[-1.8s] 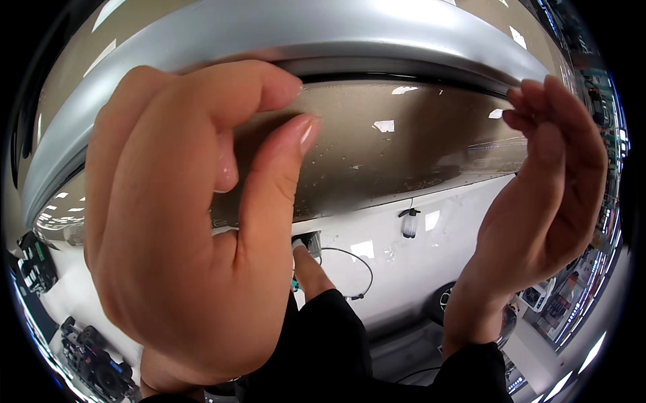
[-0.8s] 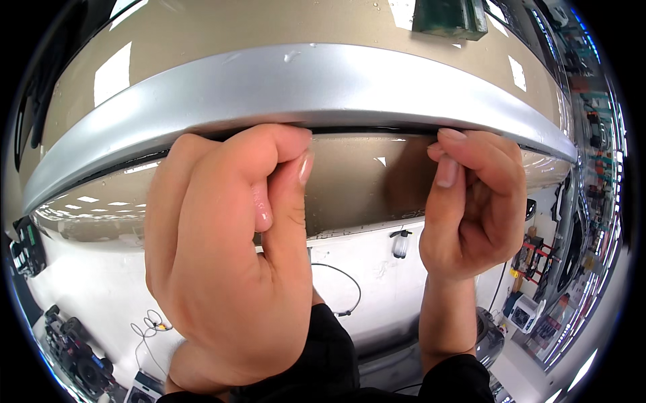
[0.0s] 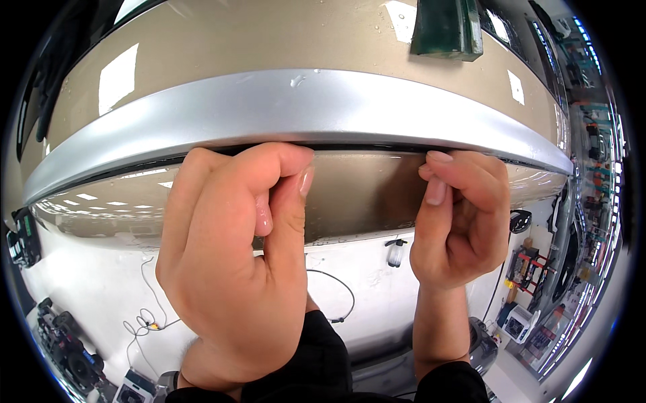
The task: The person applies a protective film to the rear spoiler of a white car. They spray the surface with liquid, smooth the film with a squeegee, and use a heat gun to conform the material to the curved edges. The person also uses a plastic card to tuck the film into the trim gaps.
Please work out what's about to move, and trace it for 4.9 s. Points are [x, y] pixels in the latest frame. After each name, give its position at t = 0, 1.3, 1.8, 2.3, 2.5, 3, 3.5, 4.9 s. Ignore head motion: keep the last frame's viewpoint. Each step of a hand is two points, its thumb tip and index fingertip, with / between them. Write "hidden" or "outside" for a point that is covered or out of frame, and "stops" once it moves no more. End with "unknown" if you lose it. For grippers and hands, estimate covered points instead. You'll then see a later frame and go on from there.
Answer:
left hand: [295, 170]/[295, 165] [209, 261]/[198, 268] [248, 229]/[263, 202] [219, 218]/[240, 197] [220, 216]/[238, 197] [226, 218]/[249, 196] [222, 222]/[248, 197] [215, 234]/[227, 212]
right hand: [429, 179]/[438, 157] [356, 228]/[327, 218] [318, 217]/[308, 218] [334, 227]/[288, 208] [334, 220]/[280, 197] [346, 225]/[292, 199] [326, 228]/[285, 203] [357, 220]/[325, 190]

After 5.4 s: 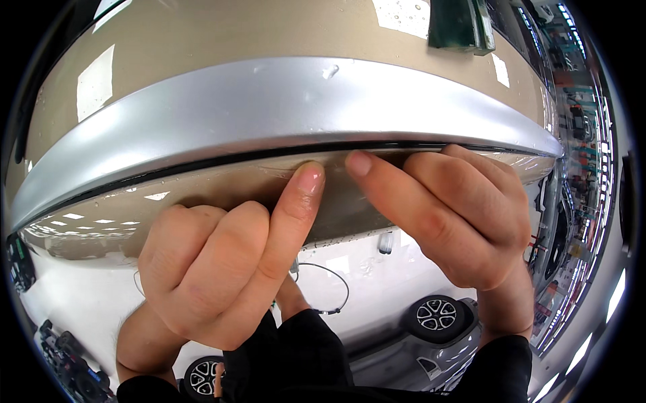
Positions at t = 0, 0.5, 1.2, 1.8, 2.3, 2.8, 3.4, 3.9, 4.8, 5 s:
green squeegee: [460, 23] [460, 23] [460, 23] [460, 23] [460, 23] [480, 37] [441, 210] [330, 217] [372, 397] [307, 399]
dark blue cloth: hidden hidden hidden hidden hidden [61, 63] [61, 63] [61, 63] [98, 29] [86, 61]
left hand: [248, 214]/[292, 178] [255, 214]/[306, 174] [252, 211]/[299, 172] [261, 217]/[301, 177] [273, 215]/[321, 174] [369, 230]/[412, 212] [87, 137]/[90, 116] [90, 149]/[96, 128] [114, 100]/[97, 66] [110, 101]/[100, 84]
right hand: [394, 190]/[363, 160] [398, 197]/[373, 162] [396, 201]/[366, 161] [392, 244]/[405, 228] [370, 235]/[404, 217] [474, 52]/[503, 49] [450, 198]/[429, 216] [387, 208]/[367, 243] [363, 391]/[361, 383] [313, 385]/[313, 381]

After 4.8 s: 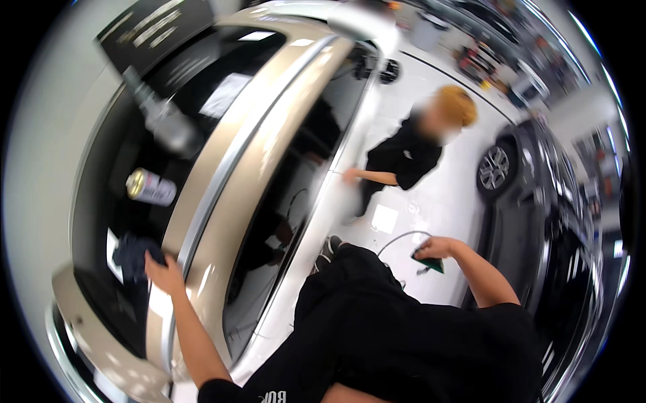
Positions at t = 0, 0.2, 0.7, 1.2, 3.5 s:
green squeegee: [430, 262] [419, 314] hidden hidden hidden
dark blue cloth: [135, 258] [141, 270] [144, 287] [130, 269] [384, 339]
left hand: [163, 269]/[146, 268] [162, 271]/[153, 274] [148, 284]/[150, 289] [143, 271]/[132, 263] [385, 343]/[382, 335]
right hand: [416, 265]/[420, 263] [408, 301]/[411, 300] [413, 290]/[412, 288] [411, 250]/[412, 249] [415, 298]/[416, 296]

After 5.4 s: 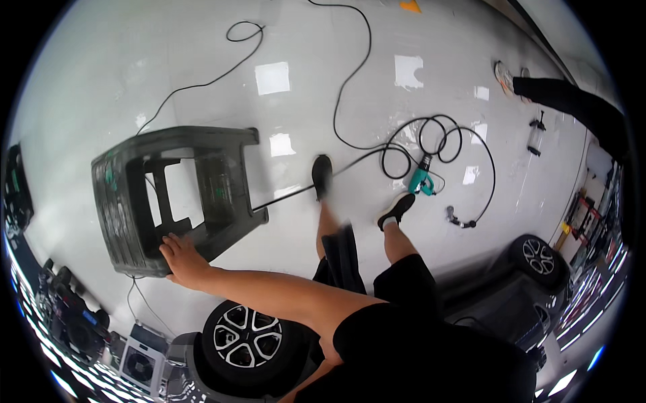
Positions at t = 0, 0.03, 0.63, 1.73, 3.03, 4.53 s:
dark blue cloth: [342, 258] [343, 261] [334, 268] [385, 261] hidden hidden
teal heat gun: [421, 178] [421, 178] [421, 178] [436, 188] hidden hidden
left hand: [345, 325]/[344, 314] [345, 326]/[344, 315] [348, 333]/[344, 328] [383, 300]/[374, 291] unknown
right hand: [172, 266]/[164, 244] [173, 267]/[165, 244] [430, 198]/[430, 190] [416, 207]/[415, 205] unknown

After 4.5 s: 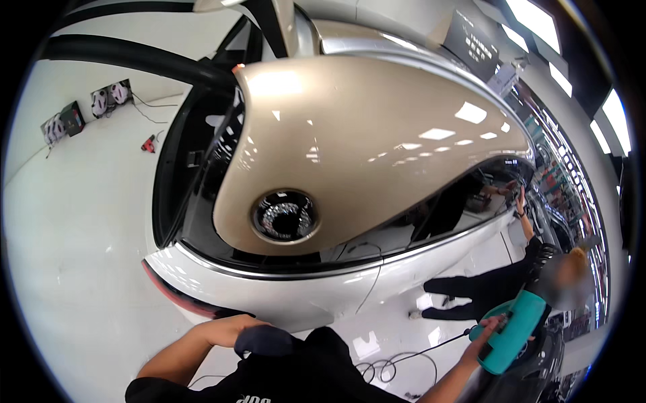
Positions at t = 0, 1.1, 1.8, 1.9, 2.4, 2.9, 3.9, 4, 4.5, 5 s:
dark blue cloth: [265, 342] [283, 131] [257, 83] [261, 90] [277, 83] [294, 86] [267, 170] [293, 196] [377, 320] [345, 351]
teal heat gun: [513, 327] [387, 64] [449, 90] [446, 92] [465, 99] [514, 191] [521, 229] [511, 235] [432, 291] [382, 320]
left hand: [262, 347]/[272, 337] [291, 161]/[285, 126] [265, 105]/[263, 93] [272, 106]/[270, 98] [275, 108]/[290, 82] [285, 96]/[311, 72] [275, 169]/[276, 137] [301, 197]/[308, 159] [385, 317]/[399, 301] [362, 330]/[376, 324]
right hand: [497, 321]/[503, 316] [440, 71]/[391, 89] [492, 129]/[447, 122] [491, 124]/[447, 119] [504, 139]/[462, 127] [529, 255]/[512, 213] [519, 276]/[469, 269] [504, 288]/[459, 274] [417, 337]/[399, 318] [446, 346]/[437, 326]

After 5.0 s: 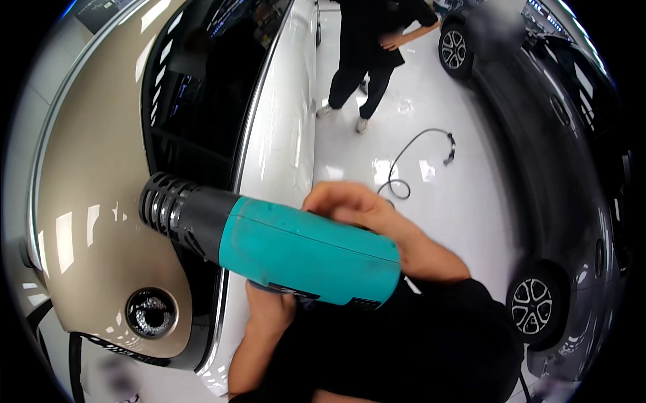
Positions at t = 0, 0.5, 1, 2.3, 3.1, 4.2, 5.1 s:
dark blue cloth: [303, 301] [325, 257] [351, 256] [89, 306] [68, 331] [92, 332] [61, 319]
teal heat gun: [283, 247] [303, 298] [317, 301] hidden hidden hidden hidden
left hand: [288, 272]/[288, 253] [312, 288]/[312, 275] [342, 290]/[339, 280] [104, 297]/[72, 292] [72, 320]/[54, 316] [93, 321]/[75, 320] [64, 312]/[48, 316]
right hand: [333, 209]/[297, 209] [500, 144]/[496, 126] [392, 184]/[385, 170] unknown

